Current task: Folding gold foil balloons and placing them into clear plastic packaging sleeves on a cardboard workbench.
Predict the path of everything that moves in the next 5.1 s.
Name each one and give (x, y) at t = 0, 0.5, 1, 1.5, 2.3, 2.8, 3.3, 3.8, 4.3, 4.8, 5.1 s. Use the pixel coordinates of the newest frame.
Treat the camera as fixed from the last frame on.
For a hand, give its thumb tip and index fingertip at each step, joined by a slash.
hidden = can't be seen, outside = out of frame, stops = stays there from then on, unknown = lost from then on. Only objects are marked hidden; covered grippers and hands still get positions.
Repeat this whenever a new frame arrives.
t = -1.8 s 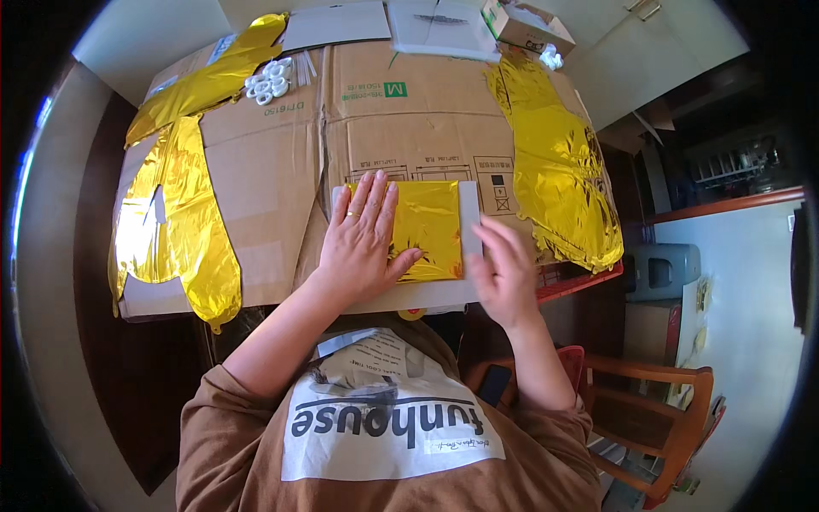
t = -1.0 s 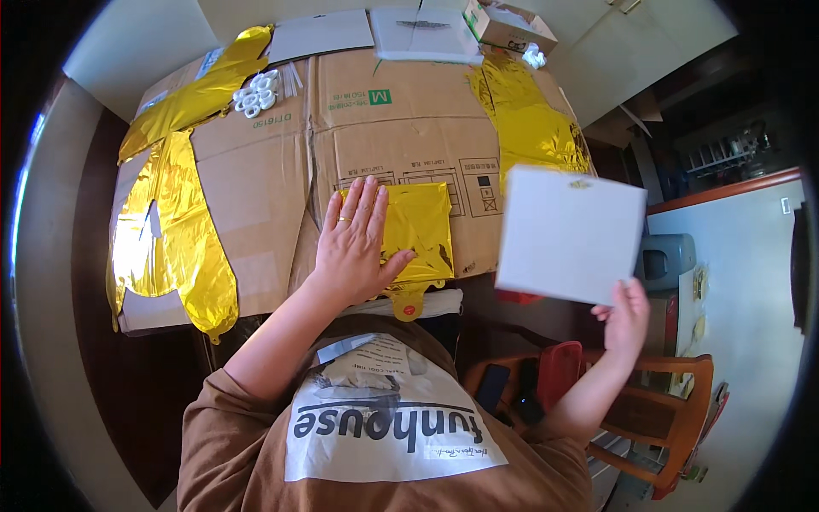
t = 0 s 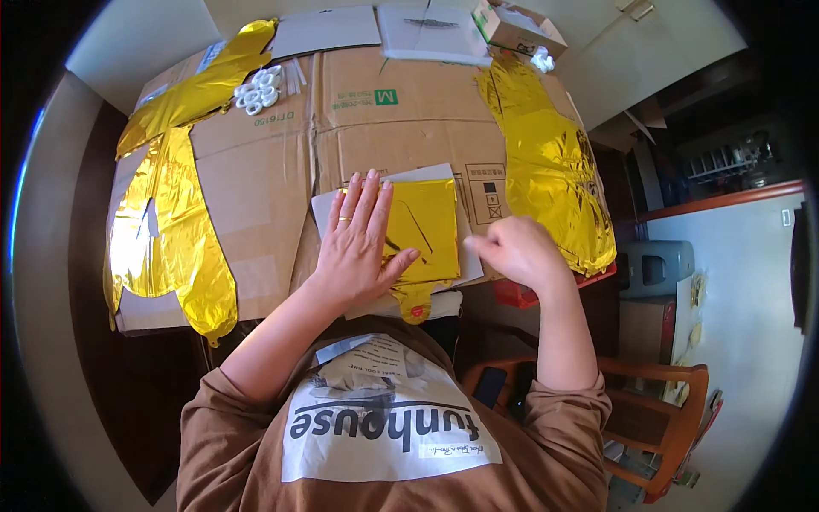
folded gold foil balloon: (404, 233) (395, 241) (396, 241) (388, 246) (389, 241) (387, 241) (390, 240) (387, 235) (388, 234) (390, 231) (390, 213)
left hand: (410, 250)/(385, 184) (326, 259)/(318, 208) (334, 214)/(336, 179) (332, 211)/(328, 186) (378, 272)/(365, 213) (347, 279)/(324, 196) (362, 314)/(376, 280) (351, 293)/(372, 266) (351, 281)/(369, 258) (357, 269)/(368, 252) (348, 237)/(351, 227)
right hand: (479, 240)/(499, 245) (428, 223)/(428, 186) (425, 223)/(420, 184) (418, 226)/(412, 185) (412, 236)/(411, 188) (423, 227)/(419, 180) (439, 311)/(429, 296) (429, 282)/(428, 276) (430, 300)/(424, 288) (429, 295)/(422, 283) (425, 257)/(419, 242)

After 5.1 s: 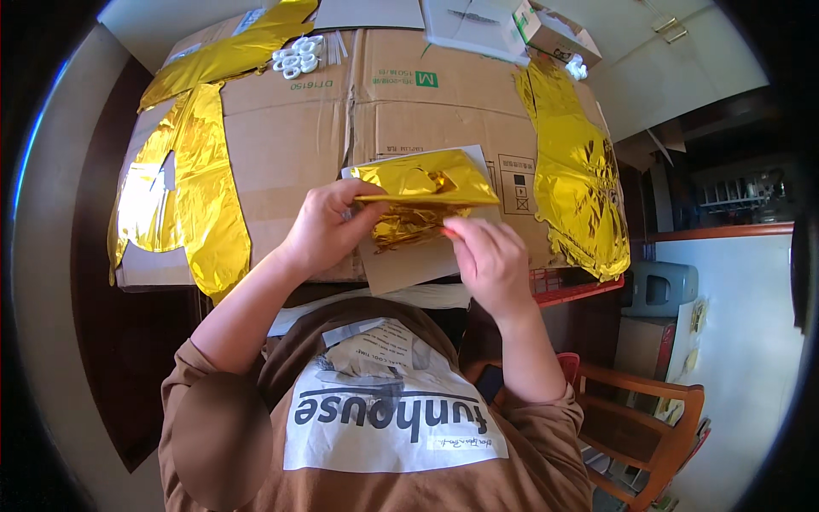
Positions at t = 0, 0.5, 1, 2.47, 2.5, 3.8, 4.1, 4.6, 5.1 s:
folded gold foil balloon: (424, 189) (420, 178) (426, 180) (430, 209) stops
left hand: (377, 209)/(381, 200) (375, 190)/(382, 181) (377, 210)/(383, 193) (419, 248)/(399, 157) (420, 248)/(399, 157) (424, 249)/(395, 170) (425, 248)/(395, 169) unknown
right hand: (453, 238)/(450, 222) (439, 196)/(445, 193) (438, 241)/(440, 220) (478, 159)/(469, 151) (478, 159)/(469, 152) (484, 167)/(476, 156) (483, 164)/(471, 154) (479, 165)/(474, 161) (486, 165)/(485, 159)

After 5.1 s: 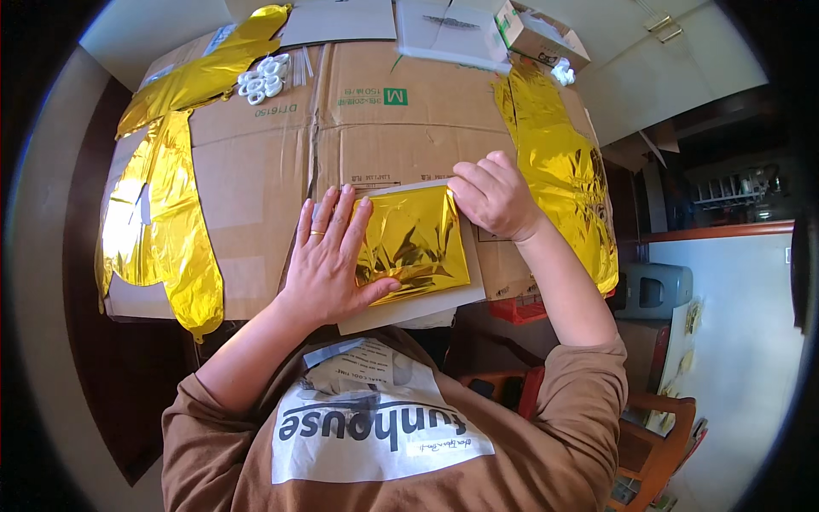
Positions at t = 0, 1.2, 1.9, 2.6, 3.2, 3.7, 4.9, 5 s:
folded gold foil balloon: (404, 243) (404, 244) (405, 244) (390, 255) stops
left hand: (393, 281)/(362, 200) (397, 284)/(360, 201) (397, 284)/(361, 200) (319, 235)/(331, 201) (328, 230)/(336, 211) (326, 223)/(327, 214) (325, 225)/(321, 209) (329, 235)/(326, 218)
right hand: (459, 189)/(457, 184) (418, 246)/(439, 181) (421, 240)/(438, 181) unknown

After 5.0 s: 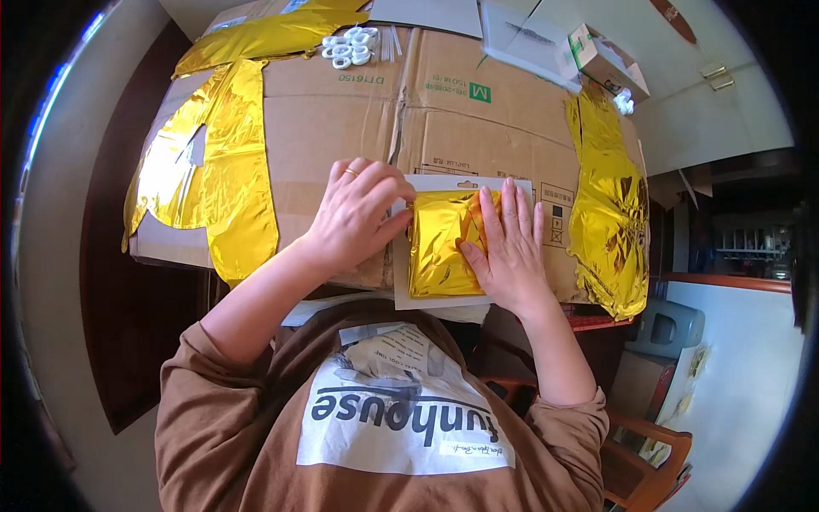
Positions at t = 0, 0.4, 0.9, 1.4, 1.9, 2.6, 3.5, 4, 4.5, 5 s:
left hand: (401, 209)/(404, 192) (390, 215)/(399, 196) (384, 257)/(405, 226) (389, 253)/(418, 217) (378, 251)/(402, 216) (385, 269)/(406, 223) (388, 264)/(407, 215) (382, 268)/(406, 220) (470, 260)/(458, 184) (466, 261)/(441, 181)

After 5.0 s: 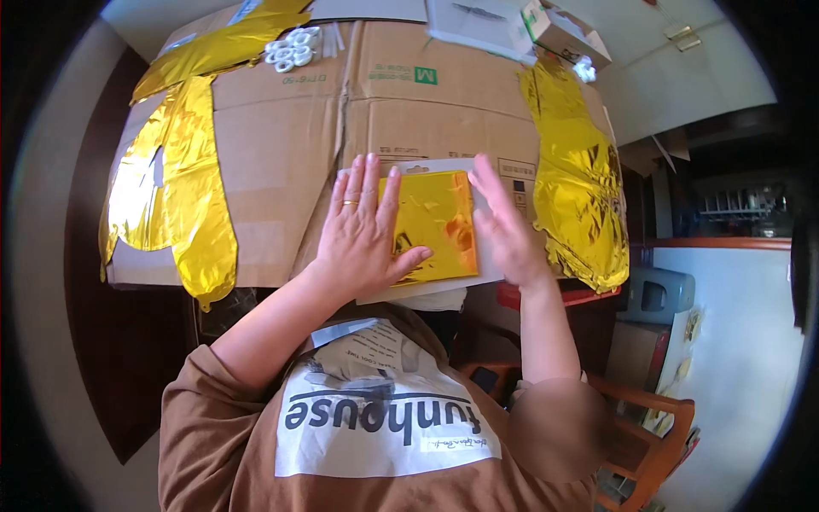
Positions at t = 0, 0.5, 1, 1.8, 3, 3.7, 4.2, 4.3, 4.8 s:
folded gold foil balloon: (422, 228) (422, 227) (419, 230) (420, 229) (423, 228) (416, 229) (430, 203) stops
white cardboard backing card: (427, 229) (427, 229) (425, 231) (426, 231) (429, 231) (422, 230) (436, 204) stops
left hand: (427, 249)/(391, 170) (424, 248)/(388, 168) (422, 248)/(389, 169) (421, 249)/(388, 171) (422, 250)/(388, 172) (424, 247)/(383, 167) (396, 207)/(367, 132) (418, 222)/(400, 143) (416, 224)/(402, 151)
right hand: (473, 214)/(480, 160) (487, 191)/(483, 171) (469, 182)/(464, 173) (467, 179)/(469, 173) (482, 195)/(478, 155) (426, 235)/(458, 169) (442, 206)/(485, 154) unknown

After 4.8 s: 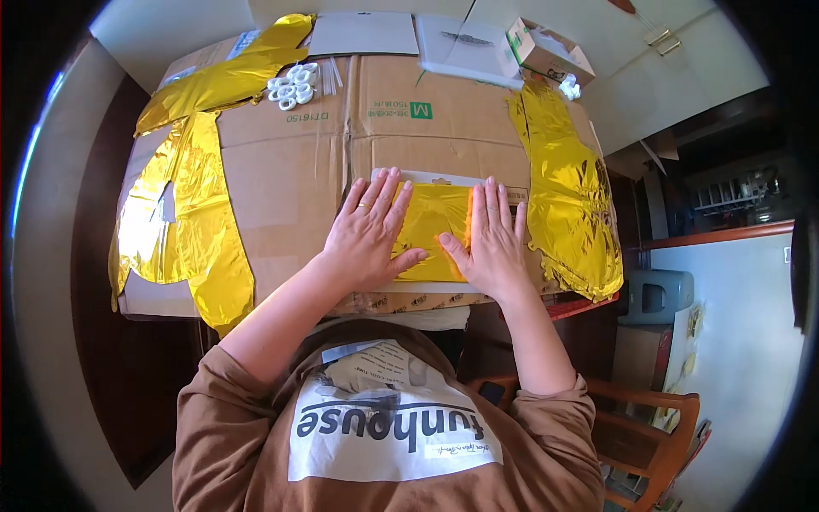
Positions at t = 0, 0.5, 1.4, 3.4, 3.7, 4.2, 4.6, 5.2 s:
folded gold foil balloon: (433, 233) (436, 231) (425, 229) (438, 206) (438, 204) (433, 216) (433, 228) (442, 243)
small white ribbon roll: hidden hidden (428, 130) (433, 220) hidden hidden hidden hidden
left hand: (422, 252)/(405, 184) (430, 246)/(405, 176) (364, 255)/(368, 210) (390, 214)/(401, 197) (383, 219)/(398, 203) (396, 275)/(407, 219) (411, 272)/(411, 185) (418, 274)/(433, 185)
right hand: (442, 237)/(483, 185) (466, 148)/(468, 138) (432, 134)/(432, 128) (444, 238)/(444, 220) (432, 249)/(430, 229) (441, 194)/(451, 160) (461, 223)/(464, 188) (500, 236)/(496, 206)

